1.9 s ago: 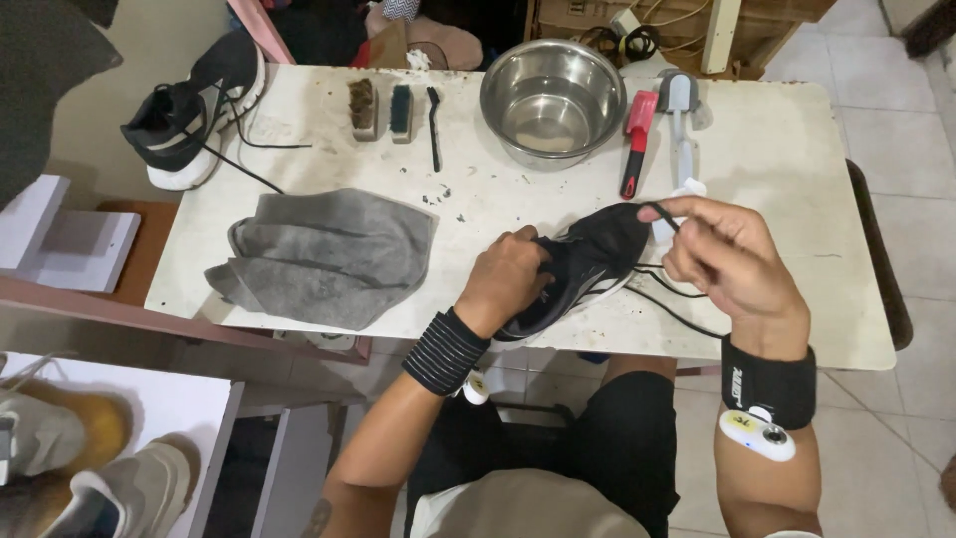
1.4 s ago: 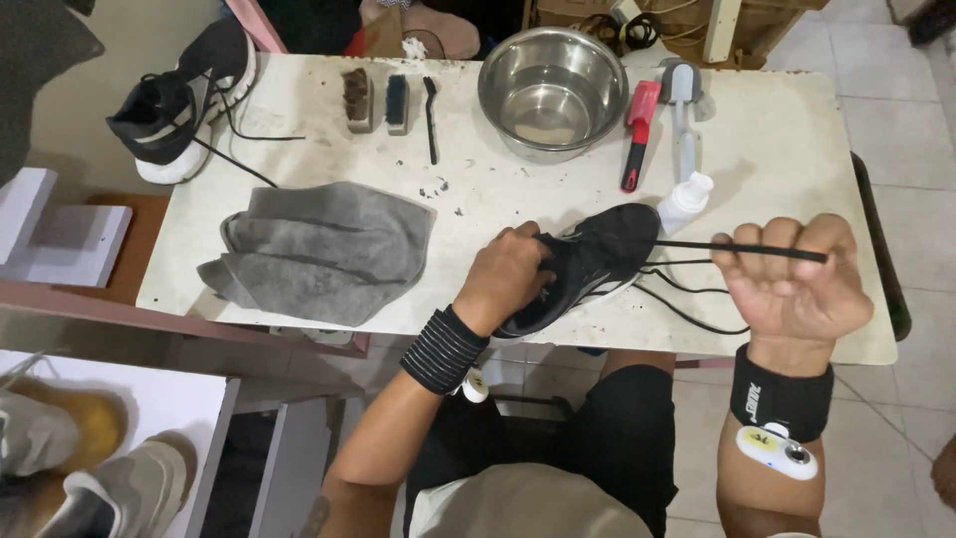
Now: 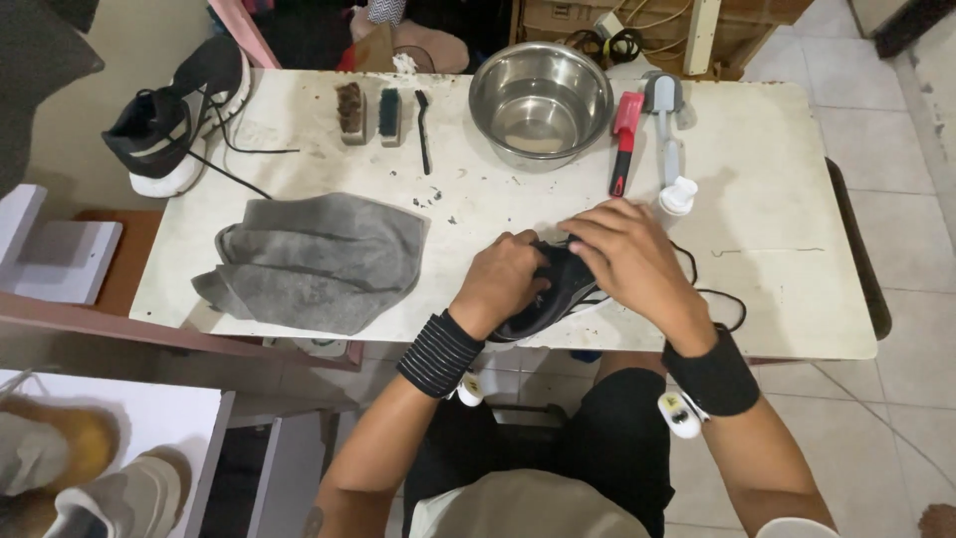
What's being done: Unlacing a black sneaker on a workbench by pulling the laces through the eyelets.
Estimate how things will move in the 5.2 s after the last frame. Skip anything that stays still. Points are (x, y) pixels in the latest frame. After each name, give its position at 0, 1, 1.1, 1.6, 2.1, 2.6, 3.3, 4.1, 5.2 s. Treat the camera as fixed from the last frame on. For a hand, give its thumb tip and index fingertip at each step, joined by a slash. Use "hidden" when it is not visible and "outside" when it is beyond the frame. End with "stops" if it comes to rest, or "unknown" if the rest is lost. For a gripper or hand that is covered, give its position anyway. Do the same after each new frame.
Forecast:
black shoelace: (693, 278) (642, 296) (640, 296) (611, 292) (614, 299) (611, 299) (620, 299) (610, 302) (606, 298)
right hand: (574, 244)/(560, 232) (588, 246)/(582, 234) (587, 246)/(583, 239) (610, 289)/(605, 277) (611, 265)/(582, 262) (592, 260)/(587, 254) (623, 230)/(611, 226) (601, 285)/(609, 275) (609, 275)/(608, 277)

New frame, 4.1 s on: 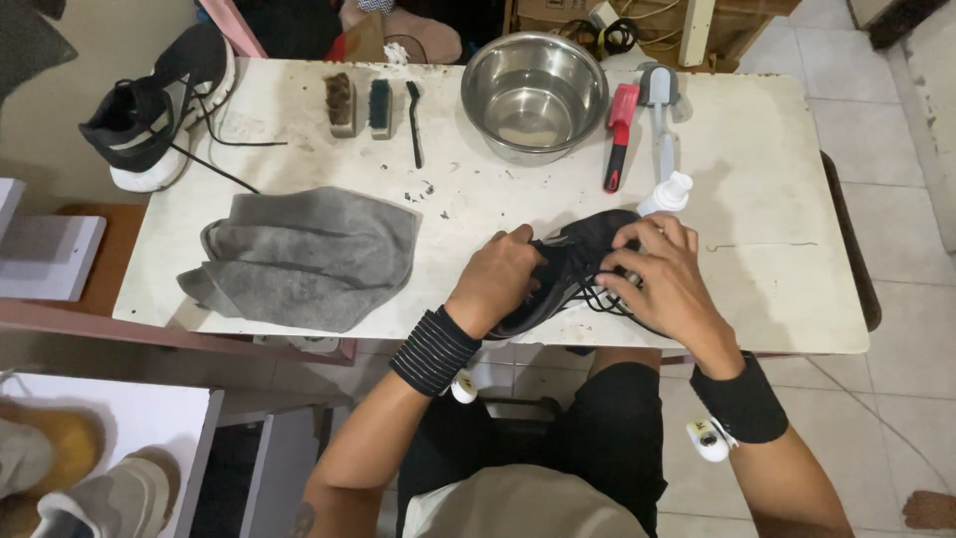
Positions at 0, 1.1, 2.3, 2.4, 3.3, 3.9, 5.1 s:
black shoelace: (605, 299) (601, 295) (629, 312) (629, 310) (689, 248) (687, 242) (638, 177)
right hand: (595, 282)/(603, 271) (604, 272)/(603, 274) (583, 247)/(587, 240) (582, 244)/(582, 244) (577, 230)/(579, 232) (574, 246)/(566, 245) (650, 156)/(650, 158)

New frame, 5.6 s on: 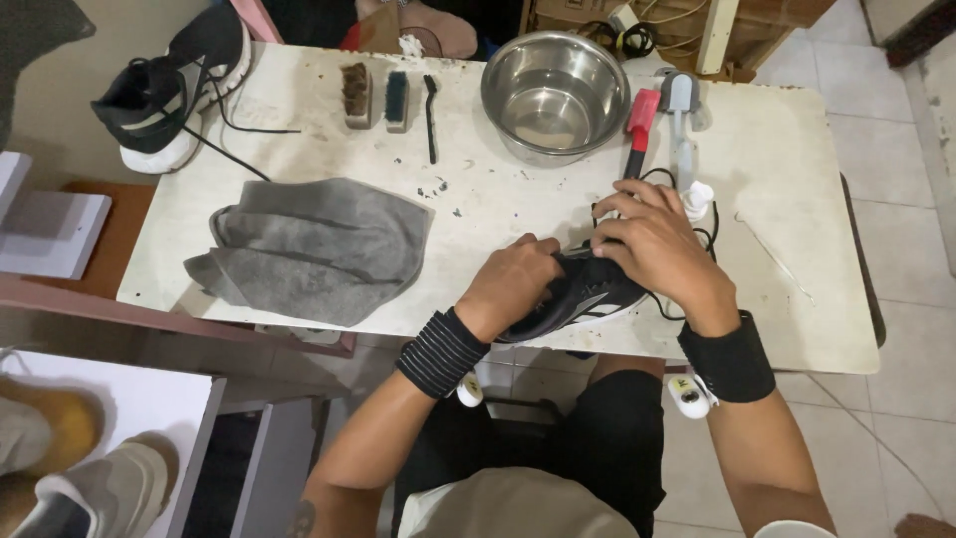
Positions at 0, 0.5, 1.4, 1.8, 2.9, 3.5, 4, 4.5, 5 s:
black shoelace: (705, 232) (678, 242) (691, 252) (692, 257) (680, 246) (693, 250) (684, 275) (691, 254) (682, 283)
right hand: (601, 255)/(602, 248) (713, 226)/(701, 218) (631, 276)/(614, 273) (618, 277)/(613, 270) (647, 271)/(648, 268) (627, 291)/(629, 290) (689, 294)/(679, 291) (631, 301)/(636, 277) (692, 334)/(697, 331)

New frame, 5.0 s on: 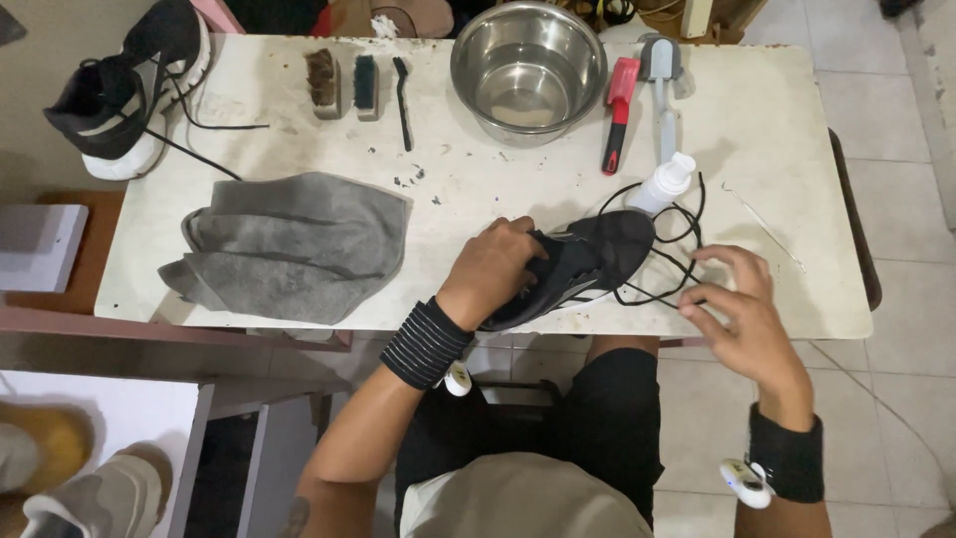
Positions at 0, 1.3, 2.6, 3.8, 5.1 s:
black shoelace: (668, 259) (674, 238) (711, 235) stops
right hand: (680, 310)/(684, 306) (641, 283)/(649, 263) (618, 266)/(620, 269) (608, 267)/(605, 264) (599, 241)/(601, 235)

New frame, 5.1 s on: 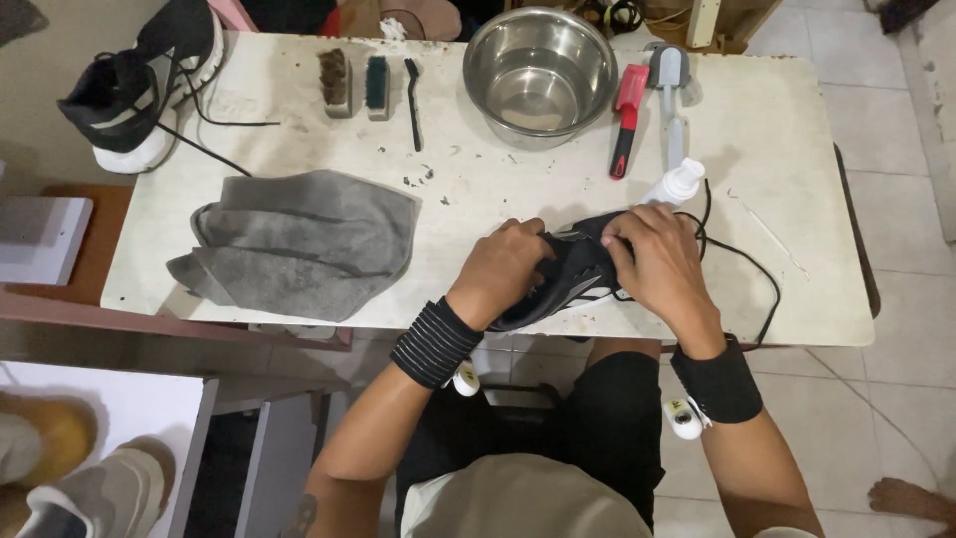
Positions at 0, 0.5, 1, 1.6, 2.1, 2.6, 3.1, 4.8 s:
black sneaker with white stripes: (575, 269) (578, 267) (579, 267) (573, 270) (579, 269) (573, 271) (574, 271) (568, 245)
black shoelace: (713, 244) (740, 250) (785, 206) (656, 287) (728, 180) (706, 252) (643, 197) hidden
right hand: (607, 243)/(609, 238) (864, 187)/(840, 197) (845, 185)/(886, 137) (644, 208)/(644, 210) (742, 183)/(744, 176) (601, 228)/(595, 229) (630, 210)/(625, 210) unknown

